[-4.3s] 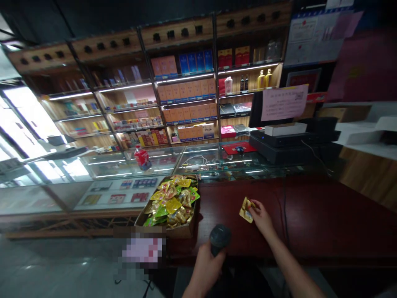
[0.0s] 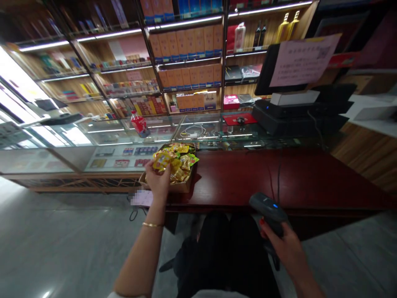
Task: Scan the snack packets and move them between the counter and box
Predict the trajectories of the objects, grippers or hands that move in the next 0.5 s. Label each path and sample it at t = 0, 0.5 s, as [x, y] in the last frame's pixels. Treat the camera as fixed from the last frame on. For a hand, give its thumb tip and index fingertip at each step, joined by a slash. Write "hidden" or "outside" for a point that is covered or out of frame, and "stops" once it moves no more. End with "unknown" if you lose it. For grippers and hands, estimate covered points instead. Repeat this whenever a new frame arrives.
black barcode scanner: [270, 211] [253, 211]
yellow snack packet: [162, 161] [211, 181]
left hand: [172, 165]/[161, 161] [209, 178]/[207, 176]
right hand: [260, 221]/[262, 221] [250, 219]/[247, 224]

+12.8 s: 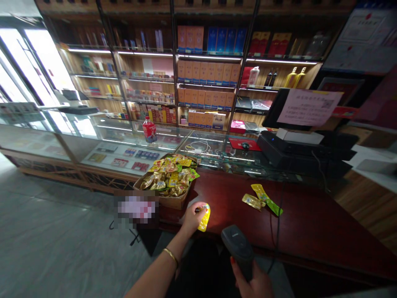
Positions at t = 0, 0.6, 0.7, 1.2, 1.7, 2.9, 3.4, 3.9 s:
black barcode scanner: [238, 246] [232, 245] [232, 244] [228, 239] [226, 241] [255, 221] [263, 215] [267, 217]
yellow snack packet: [204, 217] [203, 218] [203, 219] [201, 219] [201, 220] [225, 212] [248, 204] [268, 198]
left hand: [207, 210]/[206, 207] [205, 211]/[206, 204] [205, 211]/[206, 203] [204, 214]/[205, 203] [205, 211]/[208, 212] [228, 203]/[226, 198] unknown
right hand: [235, 258]/[234, 262] [230, 256]/[229, 258] [229, 255]/[228, 258] [224, 248]/[223, 254] [225, 253]/[223, 251] [251, 228]/[250, 233] [261, 222]/[255, 224] [264, 224]/[257, 224]

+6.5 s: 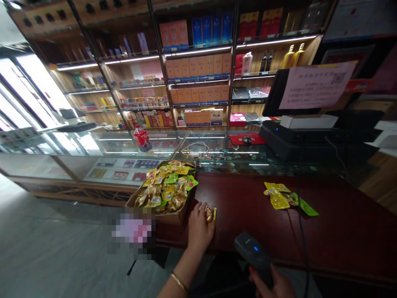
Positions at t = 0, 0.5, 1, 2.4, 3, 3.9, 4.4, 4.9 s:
black barcode scanner: hidden hidden [246, 256] [241, 250] [239, 252] [228, 242] [232, 240] [252, 234]
gold foil snack packet: [210, 215] [210, 215] [210, 211] [212, 213] [208, 211] [204, 207] [208, 210] [217, 214]
left hand: [212, 220]/[209, 205] [209, 214]/[206, 200] [207, 219]/[209, 205] [206, 220]/[210, 209] [209, 219]/[211, 208] [209, 216]/[211, 212] [211, 218]/[210, 206] [220, 223]/[219, 206]

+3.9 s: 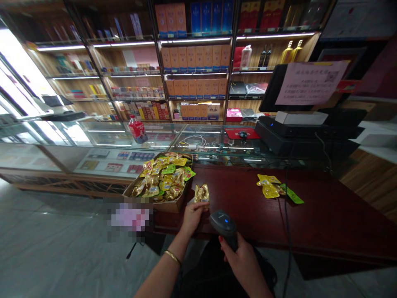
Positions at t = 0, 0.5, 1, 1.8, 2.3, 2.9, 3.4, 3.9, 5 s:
black barcode scanner: [224, 226] [227, 224] [245, 219] [272, 216] [264, 214] [262, 214] [240, 235] [240, 240] [266, 217]
gold foil snack packet: [202, 195] [205, 198] [214, 202] [247, 195] [268, 189] stops
green snack packet: hidden hidden hidden hidden hidden [192, 189] [211, 207] [207, 209] [258, 201]
left hand: [206, 204]/[208, 200] [207, 206]/[206, 195] [216, 211]/[215, 196] unknown
right hand: [222, 235]/[221, 236] [224, 233]/[224, 242] [242, 227]/[241, 229] [267, 225]/[263, 230] [261, 223]/[257, 223] [258, 222]/[256, 224] [239, 247]/[240, 252] [238, 251]/[238, 249] [260, 225]/[256, 230]

